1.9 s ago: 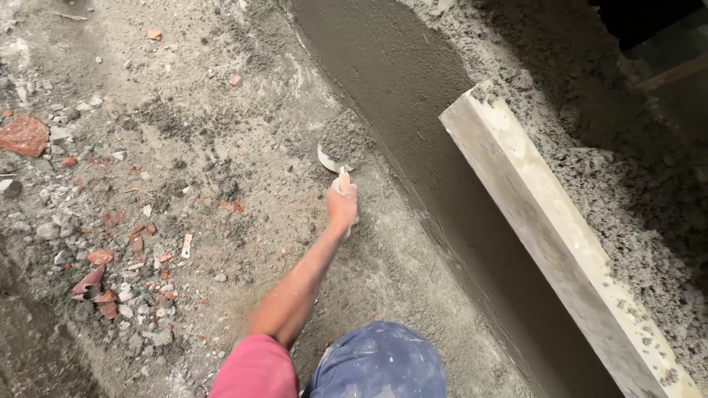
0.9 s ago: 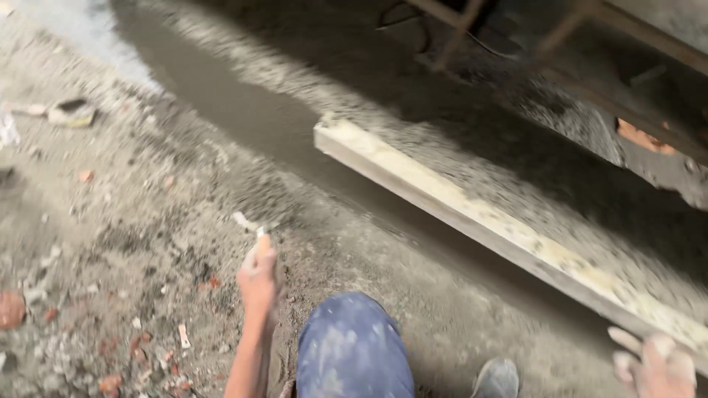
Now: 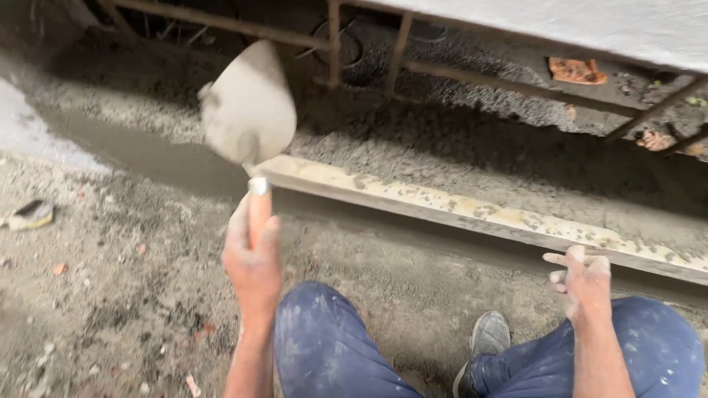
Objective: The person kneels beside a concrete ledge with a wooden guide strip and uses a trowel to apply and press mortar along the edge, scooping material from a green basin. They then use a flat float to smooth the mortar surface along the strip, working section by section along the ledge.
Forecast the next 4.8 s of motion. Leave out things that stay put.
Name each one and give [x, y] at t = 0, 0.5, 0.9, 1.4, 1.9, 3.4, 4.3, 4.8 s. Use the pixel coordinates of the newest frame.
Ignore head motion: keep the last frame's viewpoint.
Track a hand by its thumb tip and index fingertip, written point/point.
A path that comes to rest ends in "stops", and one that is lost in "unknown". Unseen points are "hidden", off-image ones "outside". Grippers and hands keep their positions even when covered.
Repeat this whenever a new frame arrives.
steel trowel with orange handle: [252, 138] [177, 251] [209, 237] [284, 252] [249, 266] [300, 247] [231, 162] [400, 244]
left hand: [270, 223]/[250, 197] [202, 274]/[196, 272] [230, 261]/[220, 254] [307, 287]/[285, 271] [271, 283]/[264, 282] [318, 267]/[317, 261] [278, 235]/[241, 213] [446, 281]/[440, 265]

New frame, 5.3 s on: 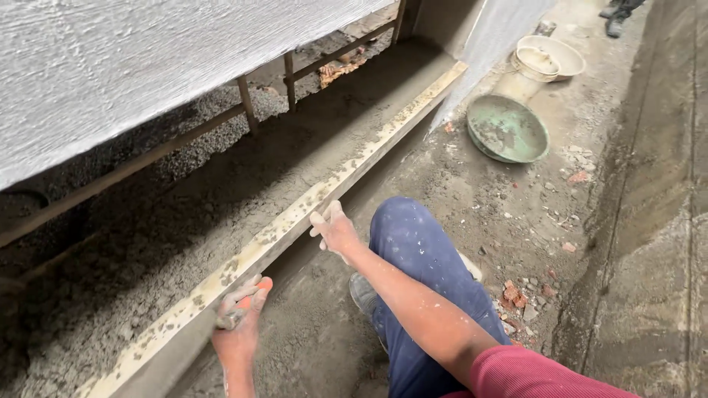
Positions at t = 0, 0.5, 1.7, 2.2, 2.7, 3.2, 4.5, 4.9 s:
steel trowel with orange handle: [205, 329] [220, 298] [290, 194] [298, 183] [417, 113] [304, 199] [167, 316] outside
left hand: [265, 290]/[256, 285] [259, 287]/[248, 278] [251, 274]/[244, 271] [250, 263]/[252, 288] [233, 279]/[229, 284] [235, 272]/[242, 276] [244, 279]/[248, 276] [247, 262]/[264, 281]
right hand: [310, 215]/[323, 219] [279, 270]/[288, 255] [296, 234]/[301, 235] [315, 221]/[329, 223] [421, 142]/[439, 133] [309, 240]/[325, 222] [211, 368]/[213, 324] outside

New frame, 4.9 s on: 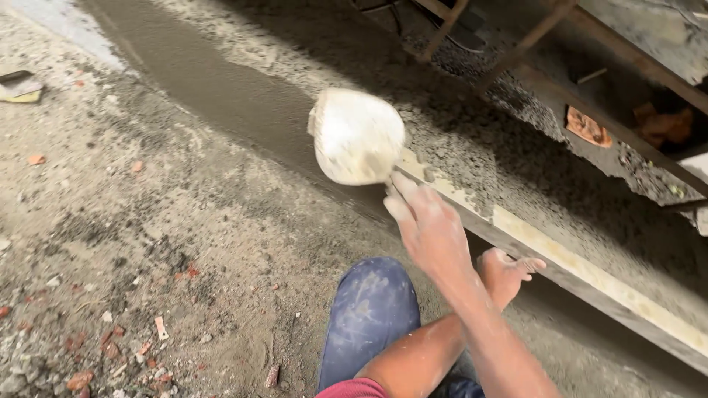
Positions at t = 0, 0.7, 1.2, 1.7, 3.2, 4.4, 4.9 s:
steel trowel with orange handle: [368, 153] [518, 188] [557, 285] [429, 163] [367, 109] [670, 240] [529, 153]
left hand: [542, 257]/[521, 276] [532, 246]/[520, 253] [530, 244]/[519, 255] [549, 253]/[522, 268] [541, 248]/[507, 264] [539, 247]/[525, 250] [544, 246]/[528, 254]
right hand: [393, 203]/[395, 178] [524, 238]/[540, 218] [551, 334]/[558, 310] [439, 223]/[445, 204] [392, 124]/[394, 129] [668, 255]/[655, 250] [547, 169]/[534, 169]

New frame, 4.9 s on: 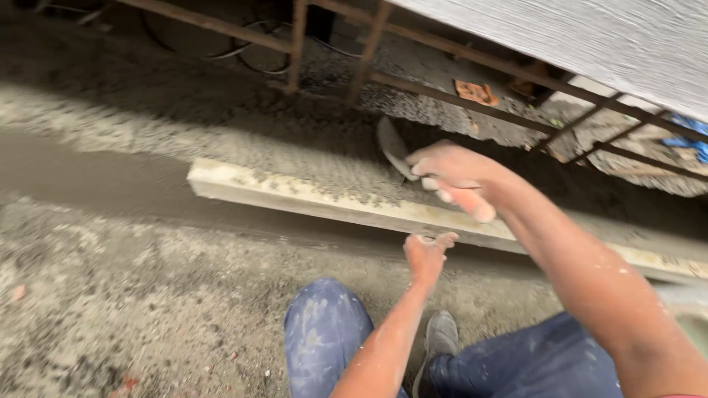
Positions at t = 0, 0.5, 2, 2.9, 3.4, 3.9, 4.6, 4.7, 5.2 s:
steel trowel with orange handle: [403, 160] [301, 138] [246, 125] [284, 106] [408, 133] [538, 178] [297, 177] [310, 184] [575, 222]
left hand: [456, 232]/[448, 243] [449, 226]/[433, 248] [439, 223]/[432, 232] [415, 223]/[396, 231] [415, 220]/[399, 230] [420, 221]/[405, 233] [439, 236]/[424, 223] [444, 239]/[424, 224] [442, 234]/[434, 236]
right hand: [420, 170]/[414, 172] [321, 151]/[318, 153] [273, 141]/[256, 128] [309, 105]/[301, 107] [437, 140]/[418, 135] [550, 193]/[537, 175] [329, 202]/[325, 204] [345, 209]/[342, 210] [592, 234]/[570, 223]

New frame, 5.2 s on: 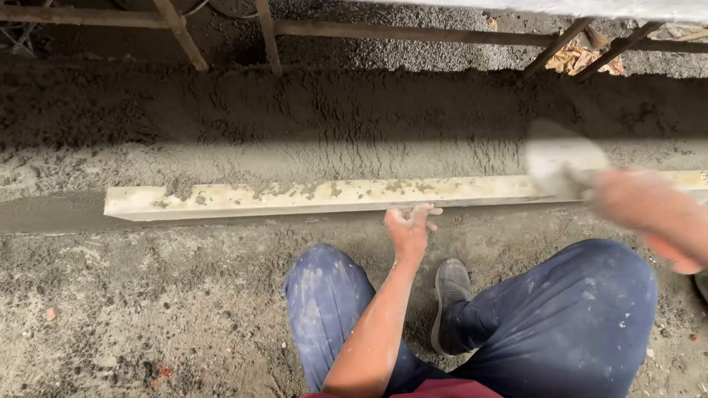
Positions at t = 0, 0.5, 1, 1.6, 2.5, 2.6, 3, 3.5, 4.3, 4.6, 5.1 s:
steel trowel with orange handle: [577, 175] [404, 156] outside outside [613, 147] [588, 133] [429, 97] [225, 112] outside [652, 298] [587, 320]
left hand: [425, 201]/[418, 202] [438, 193]/[431, 198] [439, 189]/[435, 207] [449, 189]/[445, 191] [446, 185]/[431, 189] [446, 184]/[430, 189] [446, 181]/[434, 188] [455, 185]/[448, 192] [452, 176]/[442, 182] [442, 178]/[434, 170] [402, 161]/[392, 167]
right hand: [595, 188]/[573, 175] [434, 157]/[424, 135] [201, 159]/[191, 146] [258, 176]/[245, 168] [615, 159]/[612, 149] [586, 143]/[583, 144] [457, 113]/[454, 114] [349, 130]/[343, 122] [704, 287]/outside [599, 338]/[598, 337] [534, 322]/[545, 330]

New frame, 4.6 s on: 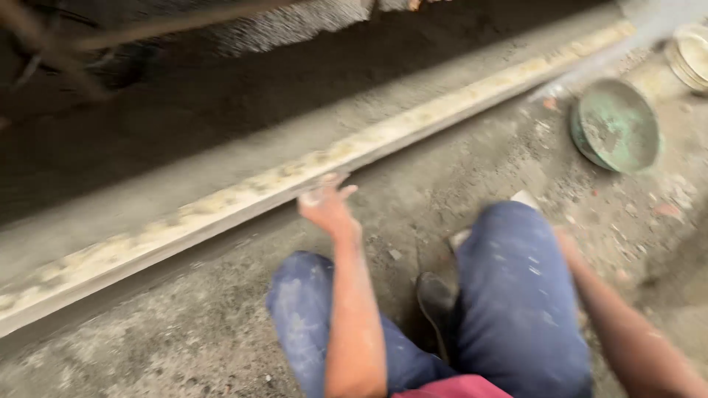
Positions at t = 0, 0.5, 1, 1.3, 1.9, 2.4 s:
steel trowel with orange handle: [544, 191] [519, 227] [571, 270] stops
flat rectangular float with handle: [518, 203] [518, 203] [536, 203] [662, 65] [650, 17] [613, 28]
left hand: [325, 176]/[316, 171] [269, 184]/[269, 190] [317, 182]/[311, 185] [308, 184]/[309, 201] [310, 193]/[312, 202] [324, 193]/[331, 190]
right hand: [535, 236]/[535, 234] [487, 246]/[499, 248] [488, 253]/[487, 239] [552, 162]/[562, 160] [572, 89]/[565, 60] [563, 70]/[565, 40]

